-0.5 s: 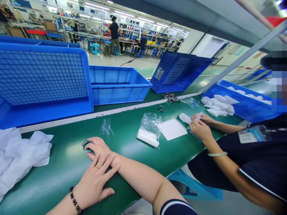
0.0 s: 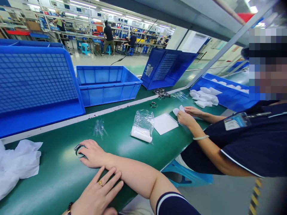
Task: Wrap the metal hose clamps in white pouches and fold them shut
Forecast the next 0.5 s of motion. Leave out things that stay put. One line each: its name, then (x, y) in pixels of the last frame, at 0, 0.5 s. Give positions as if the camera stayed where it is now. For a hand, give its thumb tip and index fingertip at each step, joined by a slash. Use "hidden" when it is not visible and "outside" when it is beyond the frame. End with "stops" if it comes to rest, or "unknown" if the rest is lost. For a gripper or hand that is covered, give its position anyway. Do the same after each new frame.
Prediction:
left hand: (114, 211)/(125, 185) (108, 207)/(123, 187)

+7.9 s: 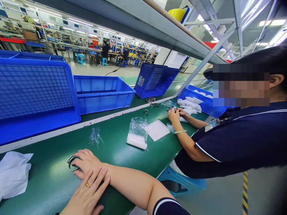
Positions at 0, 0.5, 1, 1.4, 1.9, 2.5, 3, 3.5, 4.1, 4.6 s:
left hand: (96, 196)/(110, 179) (99, 196)/(110, 178) (99, 194)/(111, 180) (98, 195)/(113, 183) (98, 195)/(111, 180) (100, 196)/(110, 179) (103, 196)/(106, 185) (100, 196)/(110, 181) (102, 195)/(109, 181) (102, 192)/(109, 182)

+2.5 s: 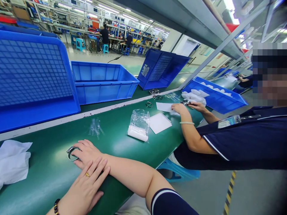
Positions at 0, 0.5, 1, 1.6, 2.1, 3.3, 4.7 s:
left hand: (99, 184)/(110, 169) (102, 186)/(105, 175) (99, 184)/(109, 171) stops

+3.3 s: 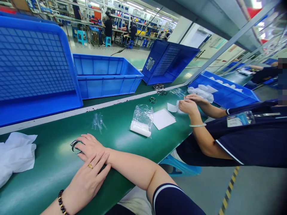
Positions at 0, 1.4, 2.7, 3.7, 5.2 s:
left hand: (104, 175)/(112, 165) (104, 175)/(112, 164) (105, 180)/(113, 165) (100, 180)/(112, 167) (82, 169)/(84, 154)

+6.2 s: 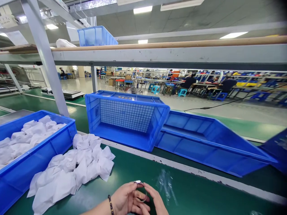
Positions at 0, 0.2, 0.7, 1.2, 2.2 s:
metal hose clamp: (141, 191) (144, 195) (143, 197) (142, 191) hidden
left hand: (137, 183)/(144, 186) (140, 188)/(147, 190) (143, 196)/(146, 195) (137, 179)/(145, 191) unknown

